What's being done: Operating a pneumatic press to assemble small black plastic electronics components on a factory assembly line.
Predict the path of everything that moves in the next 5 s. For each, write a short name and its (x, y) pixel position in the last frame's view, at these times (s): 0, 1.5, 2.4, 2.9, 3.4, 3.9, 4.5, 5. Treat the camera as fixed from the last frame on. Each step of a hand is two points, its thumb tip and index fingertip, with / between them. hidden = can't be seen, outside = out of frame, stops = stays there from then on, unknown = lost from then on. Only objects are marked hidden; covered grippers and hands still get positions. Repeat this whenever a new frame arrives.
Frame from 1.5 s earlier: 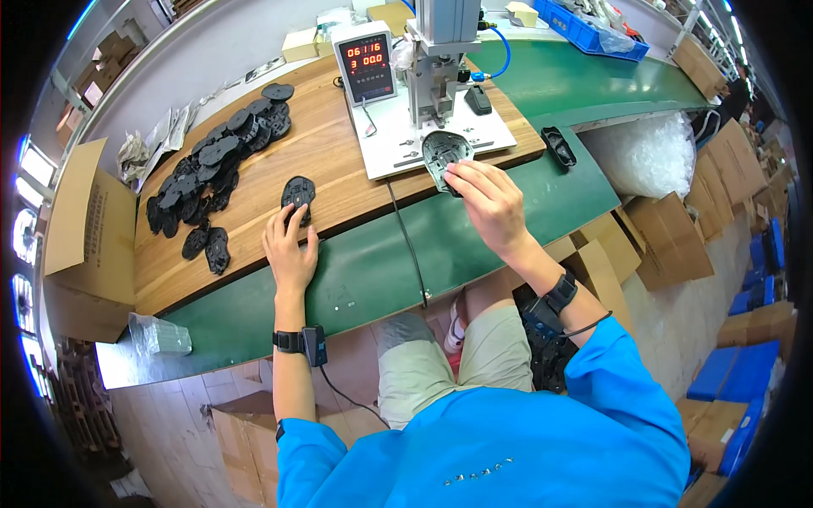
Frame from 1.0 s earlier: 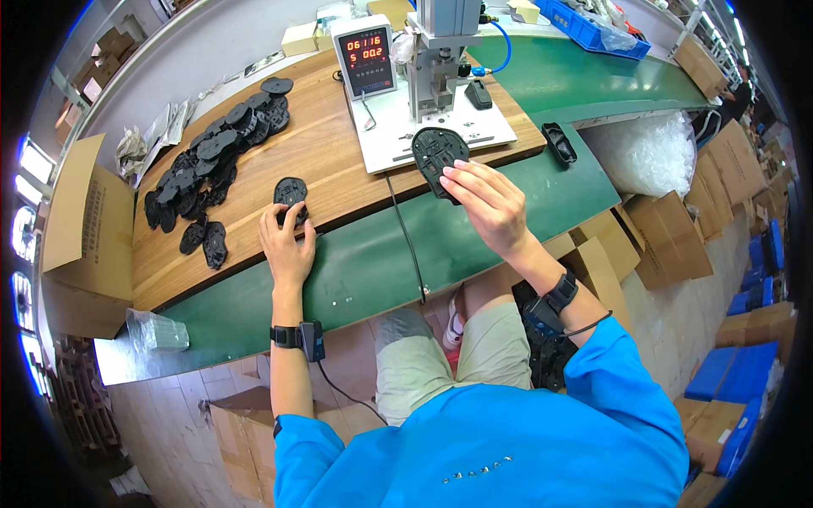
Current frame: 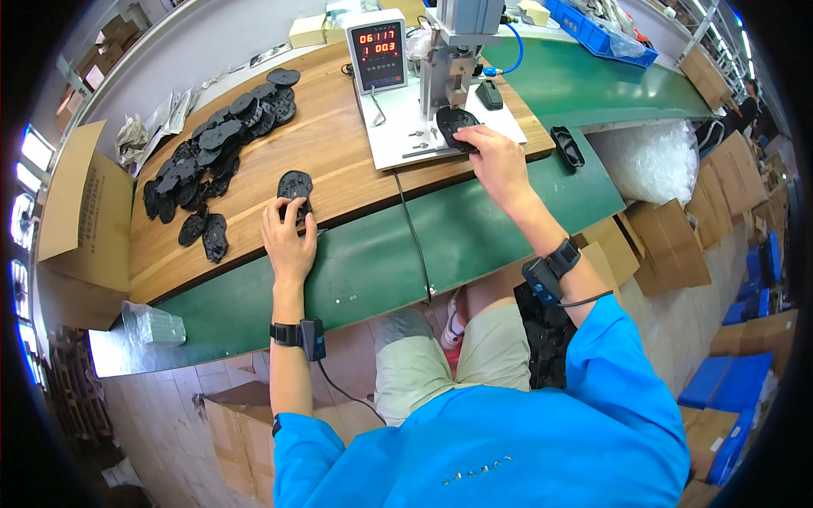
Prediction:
black oval plastic plate: (459, 130) (454, 131) (452, 131) (445, 141) (418, 282) (455, 278) (555, 344) hidden
black oval plastic plate: (295, 194) (295, 194) (295, 194) (295, 194) (295, 194) (295, 194) (295, 195) (363, 243)
left hand: (308, 216)/(302, 201) (307, 215)/(298, 193) (305, 215)/(295, 193) (306, 218)/(295, 195) (406, 270)/(404, 258) (375, 146)/(372, 132) (310, 222)/(303, 197) (362, 286)/(369, 271)
right hand: (473, 151)/(459, 136) (468, 151)/(453, 141) (468, 149)/(453, 141) (458, 162)/(449, 154) (450, 311)/(441, 310) (478, 299)/(469, 293) (557, 345)/(562, 337) (518, 317)/(525, 289)

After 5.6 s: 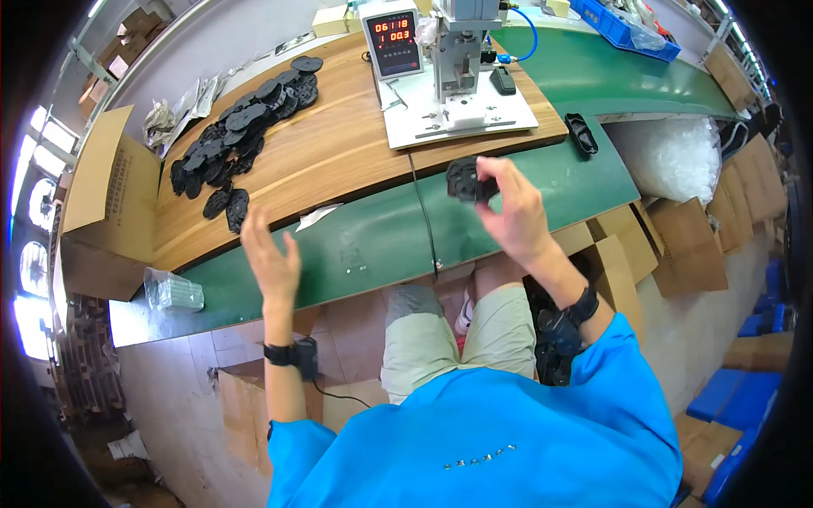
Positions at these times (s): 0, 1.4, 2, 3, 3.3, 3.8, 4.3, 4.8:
black oval plastic plate: (471, 180) (462, 113) (463, 113) (459, 112) (461, 113) (563, 210) (569, 320) hidden
black oval plastic plate: (238, 210) (237, 213) (276, 213) (346, 181) (378, 161) (463, 109) stops
left hand: (285, 236)/(265, 209) (267, 239)/(254, 220) (296, 229)/(289, 211) (348, 197)/(346, 178) (373, 186)/(381, 158) (454, 140)/(473, 116) (452, 139)/(473, 116) (457, 137)/(467, 111)
right hand: (482, 199)/(473, 172) (479, 131)/(462, 117) (475, 129)/(463, 118) (468, 131)/(458, 120) (472, 132)/(462, 122) (567, 233)/(566, 205) (572, 322)/(575, 310) (543, 239)/(541, 218)

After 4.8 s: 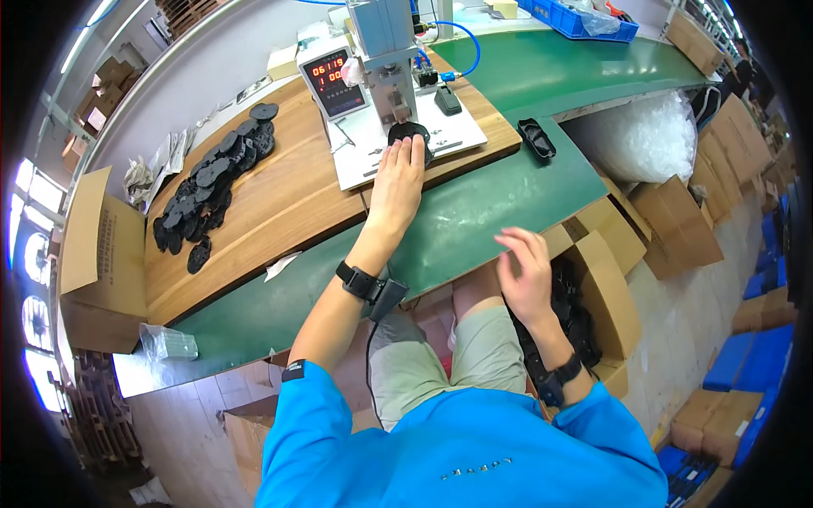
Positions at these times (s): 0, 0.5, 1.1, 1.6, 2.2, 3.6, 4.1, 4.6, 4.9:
black oval plastic plate: (409, 142) (412, 142) (408, 144) (407, 142) (537, 246) hidden hidden hidden hidden
black oval plastic plate: (198, 255) (198, 255) (229, 254) (264, 246) (407, 147) (406, 144) (402, 145) (404, 145) (419, 147)
black oval plastic plate: hidden hidden hidden hidden hidden hidden (248, 221) (282, 237) (367, 175)
left hand: (408, 167)/(414, 140) (376, 180)/(369, 141) (249, 256)/(230, 240) (270, 265)/(267, 245) (398, 175)/(419, 146) (304, 190)/(286, 165) (266, 236)/(256, 231) (286, 257)/(286, 233) (368, 211)/(380, 180)
right hand: (507, 256)/(501, 237) (424, 166)/(412, 150) (423, 168)/(411, 156) (421, 167)/(410, 155) (538, 255)/(538, 238) (430, 168)/(415, 153) (431, 169)/(416, 153) (426, 163)/(414, 154) (443, 167)/(433, 150)

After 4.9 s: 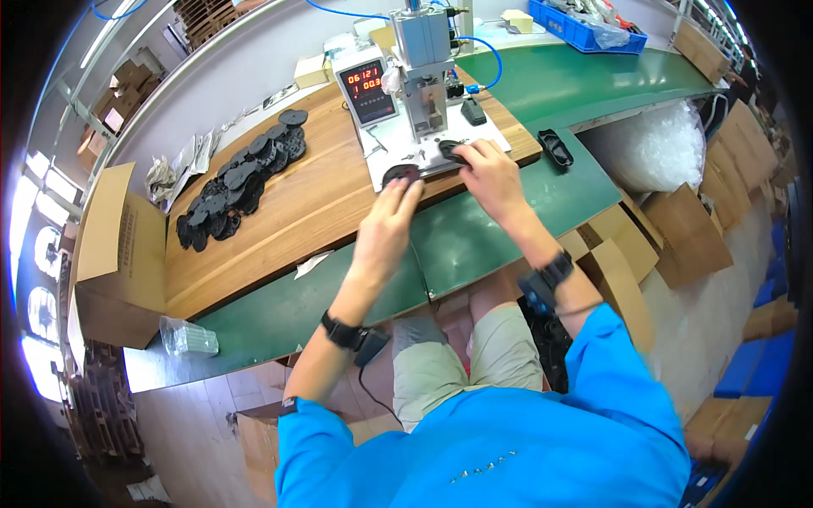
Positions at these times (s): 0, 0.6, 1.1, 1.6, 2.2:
black oval plastic plate: (453, 151) (577, 318) hidden hidden hidden
black oval plastic plate: (401, 178) (437, 149) stops
left hand: (401, 213)/(414, 182) (430, 180)/(452, 157) (432, 178)/(453, 145) (354, 186)/(343, 154) (343, 241)/(329, 221)
right hand: (471, 172)/(463, 156) (576, 323)/(577, 312) (518, 244)/(516, 219) (463, 176)/(448, 160) (458, 168)/(447, 164)

